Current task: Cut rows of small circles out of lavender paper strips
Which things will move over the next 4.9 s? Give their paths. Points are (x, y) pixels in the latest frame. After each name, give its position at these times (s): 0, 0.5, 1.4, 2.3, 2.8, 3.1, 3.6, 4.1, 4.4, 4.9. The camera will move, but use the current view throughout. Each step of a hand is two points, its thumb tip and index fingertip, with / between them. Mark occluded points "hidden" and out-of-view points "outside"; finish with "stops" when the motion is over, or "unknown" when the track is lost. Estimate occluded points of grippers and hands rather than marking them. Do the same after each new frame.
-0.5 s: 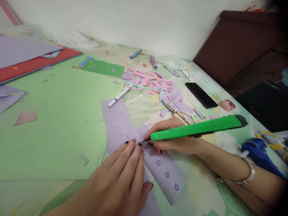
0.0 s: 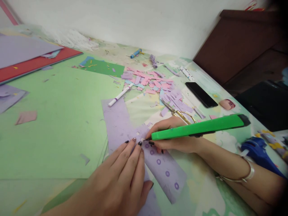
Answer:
green utility knife: (196, 129) (196, 128) (198, 125) (195, 124) (200, 122) (200, 124) (209, 132) (207, 130) (210, 134) (206, 128)
left hand: (147, 177)/(145, 156) (147, 176)/(145, 154) (147, 173)/(147, 153) (151, 176)/(150, 150) stops
right hand: (153, 144)/(148, 143) (153, 144)/(147, 141) (154, 138)/(150, 136) (151, 134)/(148, 131) (156, 143)/(156, 139) (157, 143)/(150, 142) (156, 143)/(152, 143) (155, 142)/(152, 141) (156, 143)/(153, 143) (156, 143)/(154, 143)

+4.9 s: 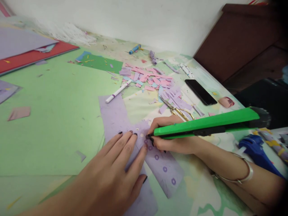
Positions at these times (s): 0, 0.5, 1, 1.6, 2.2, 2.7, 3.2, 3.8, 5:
green utility knife: (205, 124) (209, 130) (211, 132) (211, 132) (211, 135) (210, 135) (198, 124) (197, 122) (206, 132)
lavender paper strip with drawn circles: (157, 157) (157, 157) (157, 157) (157, 157) (157, 157) (157, 157) (156, 150) (156, 148) (154, 144)
left hand: (144, 169)/(148, 148) (143, 170)/(148, 148) (144, 169)/(148, 148) (144, 167)/(145, 146) (135, 162)/(144, 135) (134, 150)/(140, 119) (134, 127)/(135, 113) (131, 128)/(136, 121) (128, 131)/(135, 123)

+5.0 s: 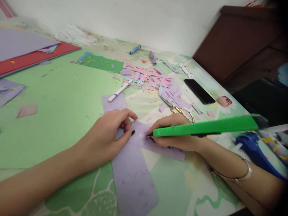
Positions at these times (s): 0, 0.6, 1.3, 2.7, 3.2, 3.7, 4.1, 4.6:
green utility knife: (203, 128) (196, 120) (198, 120) (204, 125) (196, 126) (189, 127) (194, 130) (195, 129)
lavender paper strip with drawn circles: (155, 140) (154, 140) (155, 141) (151, 139) (150, 137) stops
left hand: (130, 128)/(136, 121) (131, 129)/(136, 128) (130, 129)/(136, 129) (131, 134)/(135, 134) (130, 130)/(135, 125) (135, 130)/(134, 130) (136, 132)/(134, 130) (134, 133)/(134, 130)
right hand: (155, 140)/(148, 137) (157, 139)/(149, 137) (157, 139)/(150, 137) (156, 137)/(153, 138) (158, 138)/(154, 139) (158, 138)/(157, 139) (156, 137)/(157, 141) (157, 137)/(158, 141)

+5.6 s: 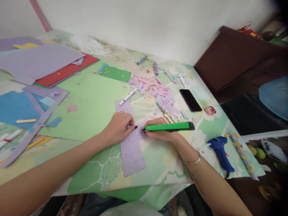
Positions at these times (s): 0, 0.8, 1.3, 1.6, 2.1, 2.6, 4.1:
left hand: (135, 126)/(131, 126) (134, 126)/(131, 127) (134, 126)/(131, 127) (134, 125)/(131, 127) (134, 126)/(131, 127) (134, 125)/(131, 128) (136, 132)/(133, 131)

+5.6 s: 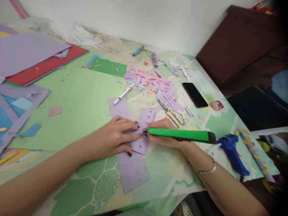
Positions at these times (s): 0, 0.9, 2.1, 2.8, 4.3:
green utility knife: (179, 134) (182, 142) (177, 135) (174, 130) (175, 122)
lavender paper strip with drawn circles: (144, 130) (143, 130) (140, 129) stops
left hand: (134, 150)/(143, 137) (142, 145)/(144, 138) (127, 136)/(136, 139) (121, 139)/(135, 141) (139, 141)/(139, 136)
right hand: (151, 136)/(155, 140) (149, 136)/(156, 140) (149, 136)/(154, 139) (146, 134)/(150, 135) (148, 131)/(152, 131)

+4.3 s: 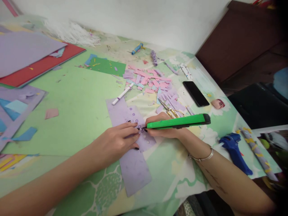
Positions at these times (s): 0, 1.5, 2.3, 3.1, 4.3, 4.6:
green utility knife: (177, 122) (178, 128) (179, 129) (183, 123) (181, 126) (181, 127)
left hand: (141, 144)/(141, 138) (130, 121)/(131, 108) (125, 114)/(130, 109) (124, 114)/(131, 114) (136, 141)/(140, 136) (137, 139)/(141, 136)
right hand: (149, 132)/(154, 132) (149, 132)/(154, 136) (148, 133)/(153, 137) (150, 129)/(153, 134) (148, 132)/(147, 133) (149, 132)/(148, 134)

